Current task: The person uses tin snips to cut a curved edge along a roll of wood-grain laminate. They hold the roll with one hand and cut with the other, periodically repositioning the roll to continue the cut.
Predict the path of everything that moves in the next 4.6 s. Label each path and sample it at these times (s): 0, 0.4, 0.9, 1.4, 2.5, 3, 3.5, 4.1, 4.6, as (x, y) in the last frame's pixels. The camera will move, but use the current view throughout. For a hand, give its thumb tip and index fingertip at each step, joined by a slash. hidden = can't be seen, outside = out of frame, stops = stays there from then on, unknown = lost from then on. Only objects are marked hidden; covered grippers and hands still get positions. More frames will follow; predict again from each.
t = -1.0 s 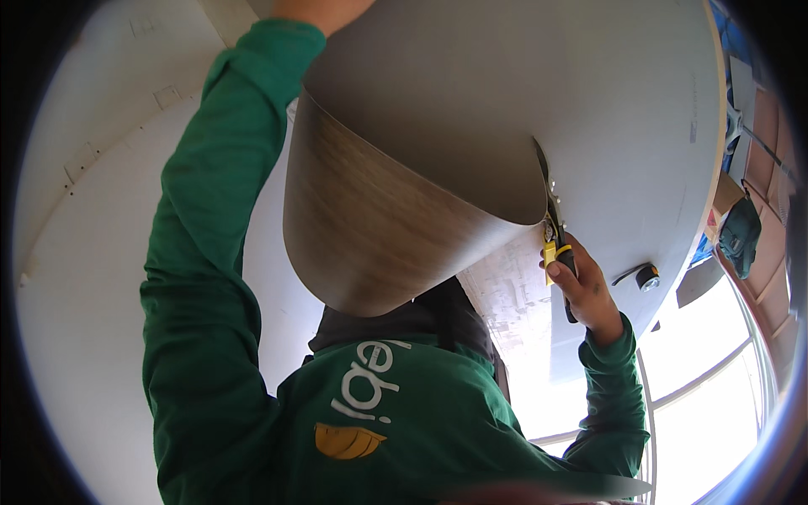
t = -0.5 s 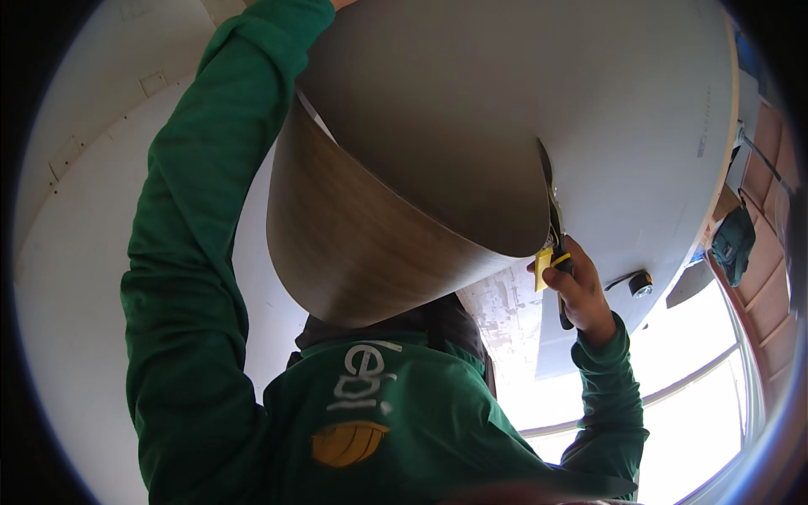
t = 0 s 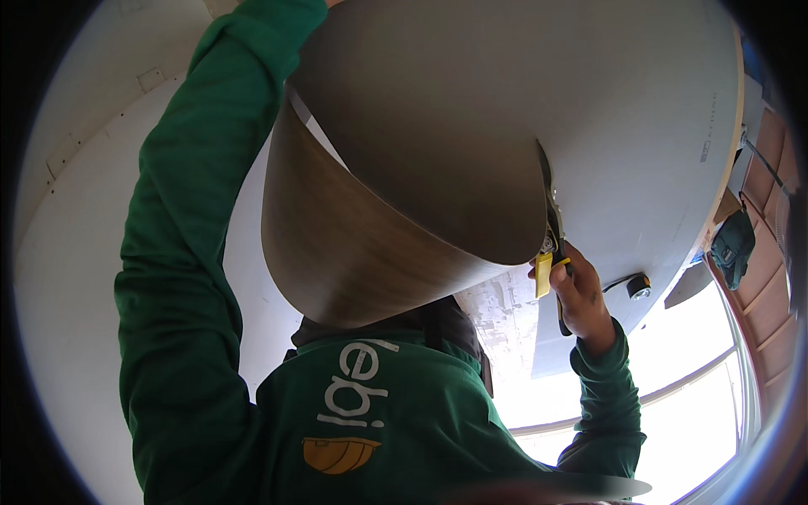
yellow and black tin snips: (554, 242) (555, 240) (554, 240) (554, 238) (556, 230) (555, 227) (553, 224) (552, 215) (553, 208)
wood-grain laminate sheet with grey backing: (473, 158) (474, 158) (475, 158) (472, 160) hidden (469, 155) (470, 152) (469, 143) (469, 139)
right hand: (555, 265)/(541, 255) (556, 264)/(542, 259) (552, 264)/(542, 257) (554, 263)/(544, 256) (558, 253)/(543, 248) (557, 248)/(543, 247) (558, 241)/(541, 240) (557, 235)/(540, 237) (555, 228)/(538, 228)

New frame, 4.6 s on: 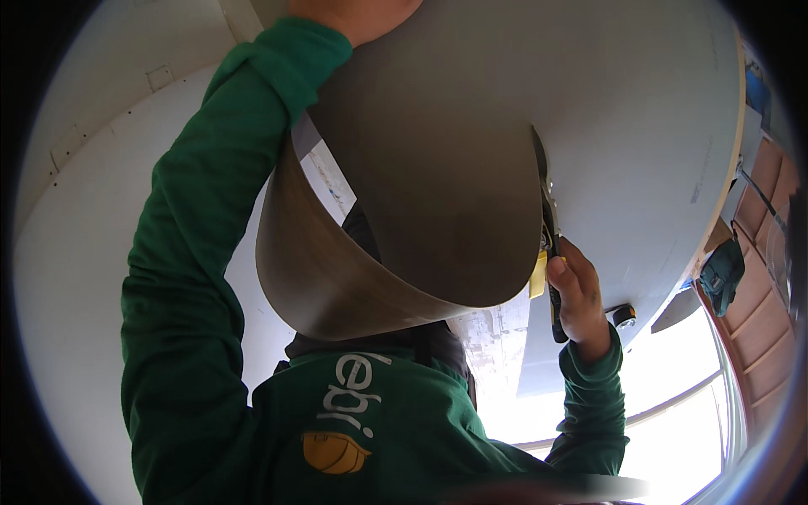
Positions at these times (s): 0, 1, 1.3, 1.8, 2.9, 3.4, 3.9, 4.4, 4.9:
yellow and black tin snips: (550, 237) (552, 225) (551, 224) (553, 217) (555, 202) (556, 192) (558, 183) (558, 182) (558, 174)
wood-grain laminate sheet with grey backing: (477, 168) (475, 158) (474, 155) (474, 151) hidden (474, 135) (476, 129) stops
right hand: (552, 257)/(534, 256) (554, 247)/(537, 249) (554, 244)/(537, 247) (556, 235)/(541, 241) (559, 222)/(539, 229) (563, 210)/(539, 221) (567, 201)/(541, 209) (566, 196)/(542, 210) (564, 191)/(541, 208)

